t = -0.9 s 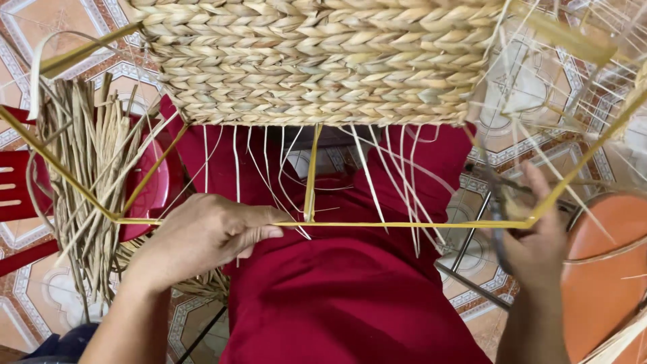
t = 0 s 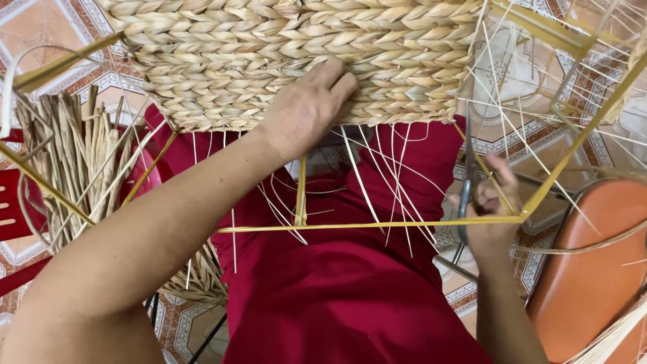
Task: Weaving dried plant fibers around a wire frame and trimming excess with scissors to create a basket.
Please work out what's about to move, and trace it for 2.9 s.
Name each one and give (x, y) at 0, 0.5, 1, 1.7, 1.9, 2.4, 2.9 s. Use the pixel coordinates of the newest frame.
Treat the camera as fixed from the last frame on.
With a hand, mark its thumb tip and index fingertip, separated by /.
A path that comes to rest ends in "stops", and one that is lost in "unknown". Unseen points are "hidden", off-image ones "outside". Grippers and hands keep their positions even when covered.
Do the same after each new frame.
metal scissors with dark handles: (468, 172) (410, 146) (401, 129) (401, 152) (389, 151) (377, 147) (376, 148)
left hand: (334, 100)/(344, 82) (338, 87)/(355, 75) (364, 73)/(356, 69) (329, 110)/(317, 107) (306, 111)/(323, 101) (297, 114)/(314, 100) (305, 115)/(313, 101)
right hand: (448, 197)/(482, 160) (409, 176)/(428, 138) (406, 160)/(412, 122) (414, 181)/(414, 144) (404, 179)/(400, 142) (397, 179)/(383, 140) (395, 180)/(382, 141)

